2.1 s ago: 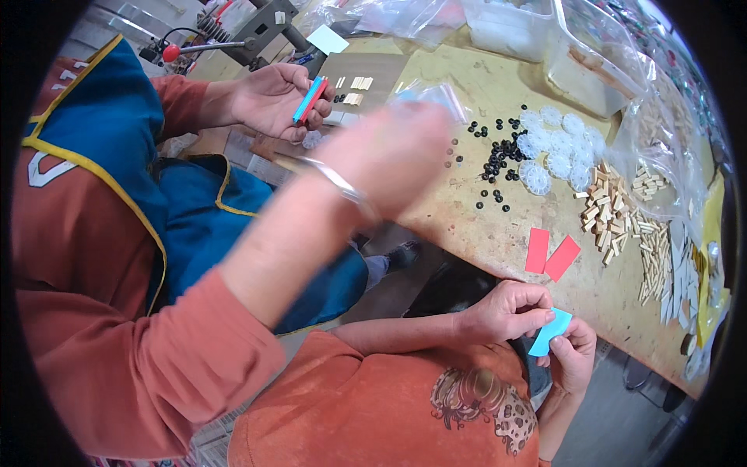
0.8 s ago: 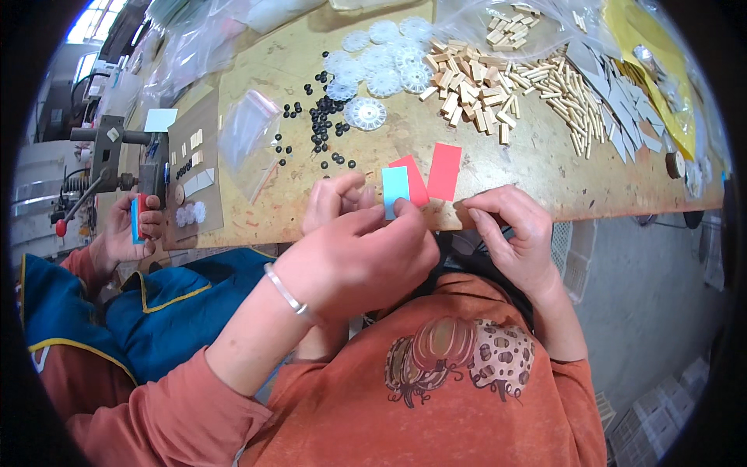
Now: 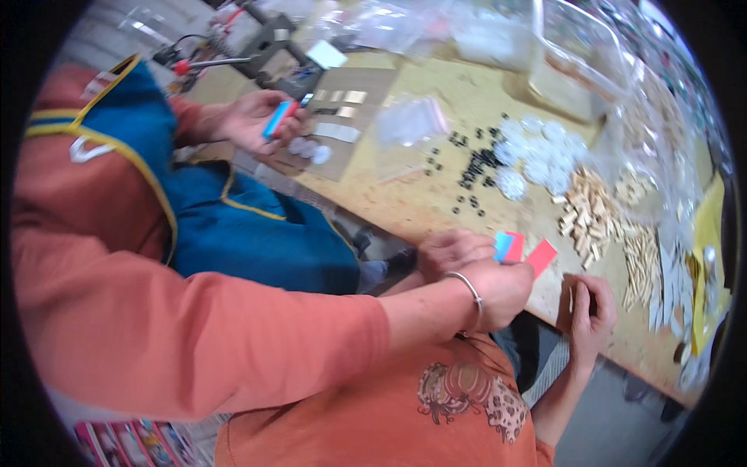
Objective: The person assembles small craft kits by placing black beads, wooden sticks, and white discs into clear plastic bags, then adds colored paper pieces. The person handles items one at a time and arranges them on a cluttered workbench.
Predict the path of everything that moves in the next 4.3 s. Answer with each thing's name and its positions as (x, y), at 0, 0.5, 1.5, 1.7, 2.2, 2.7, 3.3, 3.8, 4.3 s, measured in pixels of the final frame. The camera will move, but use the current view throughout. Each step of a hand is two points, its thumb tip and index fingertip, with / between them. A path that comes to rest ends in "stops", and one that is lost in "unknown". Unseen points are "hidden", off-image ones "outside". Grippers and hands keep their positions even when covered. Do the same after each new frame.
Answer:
left hand: (489, 294)/(484, 298) (477, 246)/(493, 239) (484, 248)/(496, 246) (480, 247)/(492, 245) (471, 235)/(486, 233) (474, 235)/(489, 236) (484, 246)/(494, 245) (483, 254)/(496, 251) (492, 268)/(511, 250)
right hand: (581, 286)/(578, 283) (585, 275)/(583, 272) (587, 269)/(585, 264) (580, 268)/(580, 262) (594, 263)/(588, 256) (604, 255)/(596, 252) (601, 263)/(593, 261) (592, 275)/(589, 267) (531, 292)/(542, 270)

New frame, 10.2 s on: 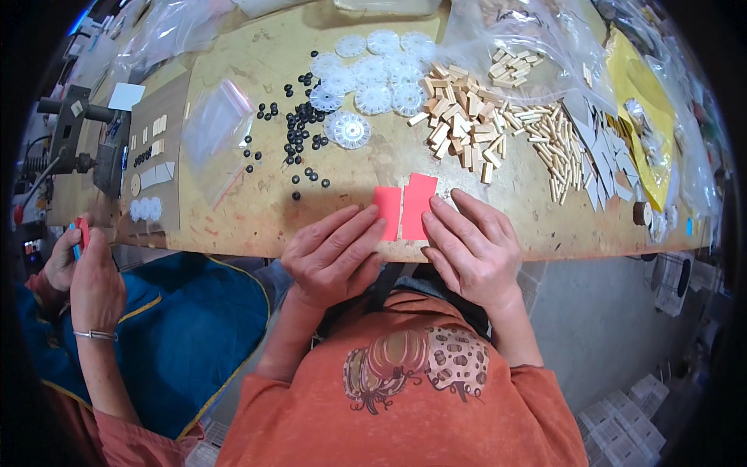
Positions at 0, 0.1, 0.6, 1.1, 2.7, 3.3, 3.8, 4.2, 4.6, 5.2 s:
red paper rectangle: (388, 212) (387, 212) (378, 198) (378, 197) hidden hidden hidden hidden hidden hidden
red paper rectangle: (414, 216) (413, 216) (405, 203) stops
left hand: (375, 244)/(382, 220) (379, 246)/(384, 220) (362, 235)/(376, 209) (359, 242)/(371, 213) (436, 295)/(422, 295) (458, 287)/(448, 286) stops
right hand: (432, 246)/(431, 217) (431, 246)/(431, 218) (421, 253)/(422, 206) (420, 253)/(425, 202) (420, 250)/(427, 239) (446, 239)/(450, 231) stops

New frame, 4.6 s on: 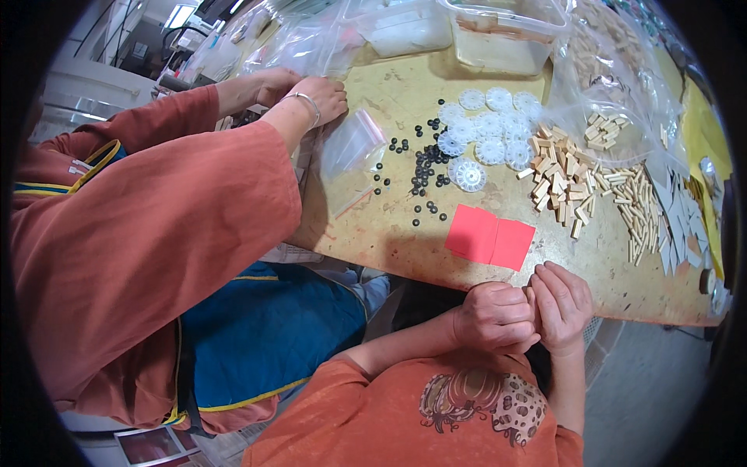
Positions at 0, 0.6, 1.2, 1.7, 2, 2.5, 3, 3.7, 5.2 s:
red paper rectangle: (462, 230) (462, 230) (462, 230) (462, 230) (462, 230) (462, 230) (462, 230) (462, 230) (471, 216)
left hand: (534, 328)/(521, 327) (536, 328)/(523, 327) (535, 329)/(523, 327) (535, 329)/(523, 326) (532, 328)/(521, 326) (534, 328)/(517, 327) (532, 328)/(522, 327) (541, 325)/(522, 325) (486, 270)/(494, 226)
right hand: (532, 285)/(538, 277) (533, 286)/(538, 277) (532, 284)/(538, 278) (532, 285)/(538, 279) (532, 285)/(537, 278) (533, 285)/(537, 280) (534, 284)/(538, 279) (536, 285)/(540, 275) (511, 288)/(517, 279)

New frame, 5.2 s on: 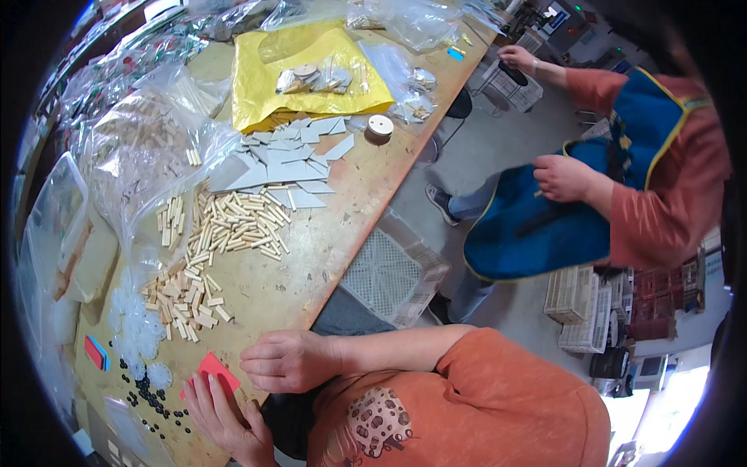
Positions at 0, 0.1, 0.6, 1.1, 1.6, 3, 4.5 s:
red paper rectangle: (222, 375) (222, 375) (222, 375) (222, 375) (222, 375) (242, 380) (237, 379)
red paper rectangle: (217, 377) (217, 377) (217, 377) (217, 377) (217, 377) (236, 374) (240, 366)
red paper rectangle: (196, 385) (194, 383) (195, 389) (197, 399) (215, 407) (210, 420) (205, 420)
left hand: (243, 397)/(207, 375) (244, 397)/(211, 375) (246, 395)/(221, 371) (243, 407)/(215, 392) (266, 413)/(231, 399) (277, 399)/(252, 388) (271, 394)/(256, 387)
right hand: (266, 382)/(258, 375) (265, 383)/(258, 375) (265, 381)/(260, 374) (266, 366)/(260, 365) (267, 364)/(259, 365) (283, 385)/(245, 360) (282, 380)/(251, 354)

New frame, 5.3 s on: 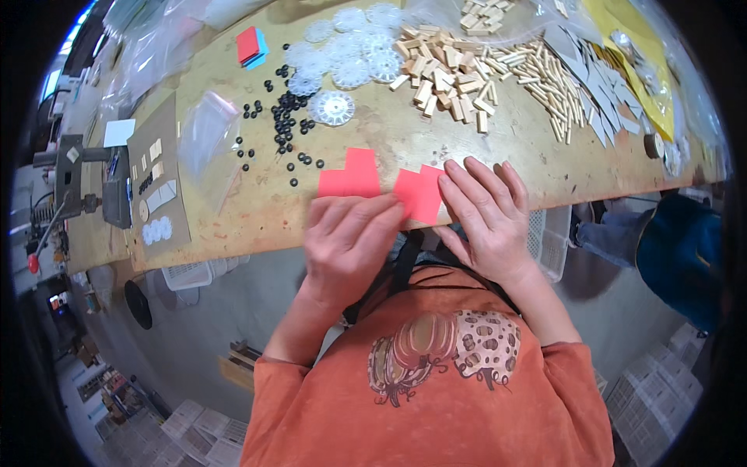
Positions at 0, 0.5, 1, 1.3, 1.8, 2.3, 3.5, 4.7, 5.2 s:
red paper rectangle: (406, 194) (388, 180) (393, 185) (398, 185) (405, 185) (402, 192) stops
red paper rectangle: (430, 193) (410, 192) (411, 195) (402, 190) (440, 187) stops
blue paper pieces: hidden hidden hidden hidden hidden hidden hidden (680, 216) (524, 184)
left hand: (390, 217)/(398, 210) (369, 206)/(376, 197) (387, 208)/(384, 199) (384, 215)/(387, 204) (404, 217)/(403, 204) (348, 218)/(335, 219) outside outside outside
right hand: (440, 223)/(446, 180) (421, 219)/(428, 184) (413, 227)/(426, 185) (411, 229)/(415, 190) (446, 213)/(449, 179) (480, 211)/(489, 169) (542, 130)/(544, 151) (678, 197)/(664, 183) (507, 181)/(481, 195)

